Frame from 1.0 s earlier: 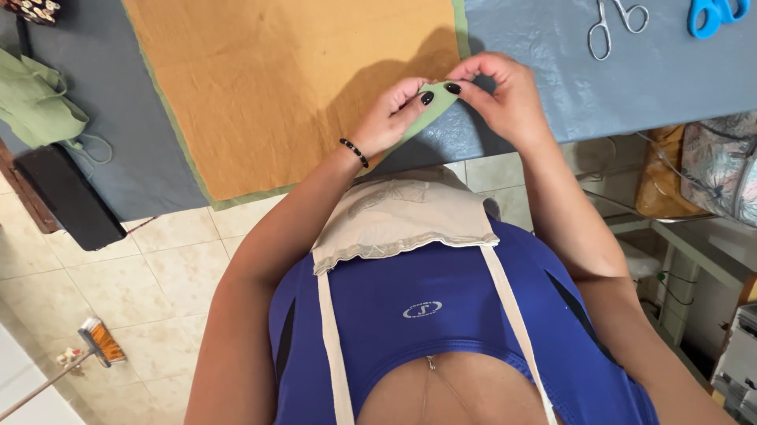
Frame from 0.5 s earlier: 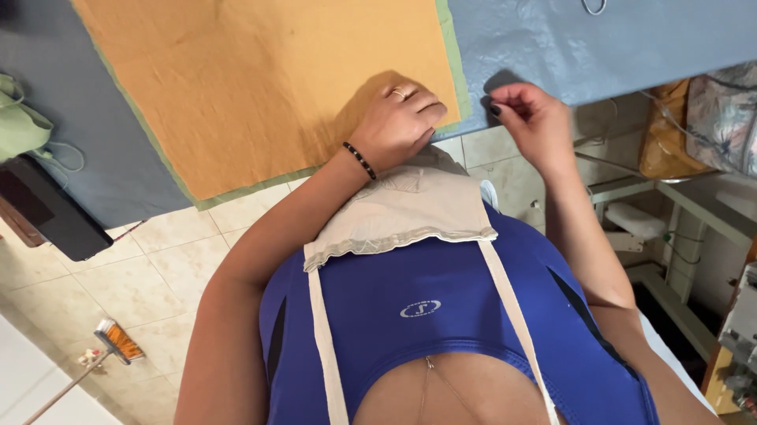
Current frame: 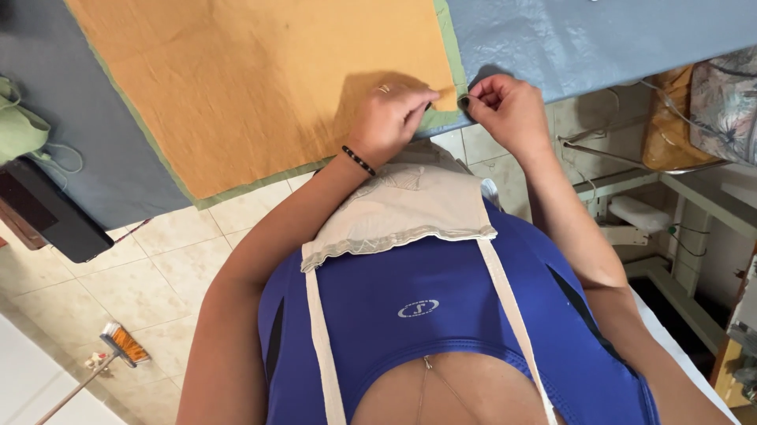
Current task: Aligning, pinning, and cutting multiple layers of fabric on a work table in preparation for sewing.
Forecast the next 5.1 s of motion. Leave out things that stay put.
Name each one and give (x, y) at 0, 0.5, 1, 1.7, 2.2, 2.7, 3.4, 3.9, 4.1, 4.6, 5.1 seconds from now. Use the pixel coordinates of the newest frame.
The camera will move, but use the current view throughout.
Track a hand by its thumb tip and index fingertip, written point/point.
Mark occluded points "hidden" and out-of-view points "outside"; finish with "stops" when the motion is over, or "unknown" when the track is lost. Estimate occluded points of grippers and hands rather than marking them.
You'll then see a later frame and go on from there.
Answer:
orange fabric sheet: (260, 80) (261, 82) (265, 85) (261, 54) (253, 74) (232, 62) stops
green fabric sheet: (454, 89) (453, 99) (457, 78) (457, 78) (457, 78) (457, 78) (314, 110) stops
left hand: (426, 100)/(438, 95) (413, 98)/(425, 83) (426, 117)/(436, 110) (219, 187)/(216, 175) (232, 187)/(202, 161) unknown
right hand: (471, 102)/(471, 103) (471, 98)/(475, 102) (481, 90)/(474, 99) (437, 107)/(454, 83) (441, 52)/(455, 26) (433, 16)/(437, 18) (433, 120)/(430, 110) (440, 118)/(436, 101) (442, 103)/(447, 96) (445, 98)/(451, 90) (444, 103)/(456, 92)

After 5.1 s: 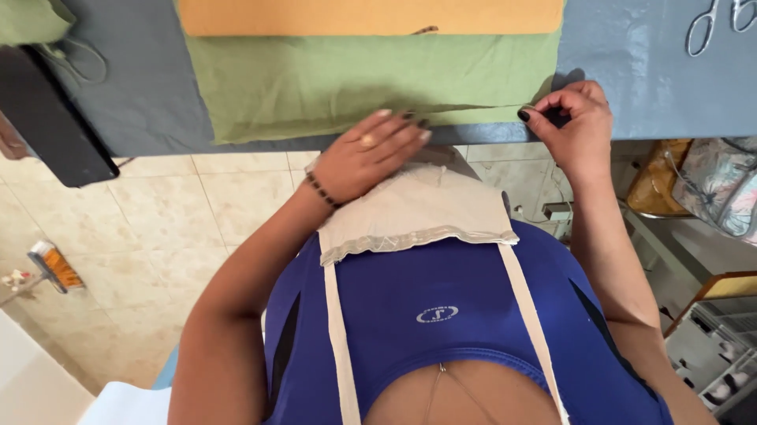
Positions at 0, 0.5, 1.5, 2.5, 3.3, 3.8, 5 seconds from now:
green fabric sheet: (373, 80) (362, 85) (356, 80) (355, 79) (356, 80) (378, 78) (390, 82)
left hand: (399, 154)/(418, 137) (459, 155)/(483, 124) (497, 165)/(525, 128) (494, 167)/(522, 131) (492, 165)/(520, 132) (468, 153)/(479, 133) (229, 124)/(217, 134)
right hand: (525, 115)/(541, 108) (561, 105)/(551, 110) (548, 124)/(552, 117) (529, 154)/(537, 130) (557, 146)/(559, 124) (499, 105)/(493, 94) (434, 125)/(410, 133)

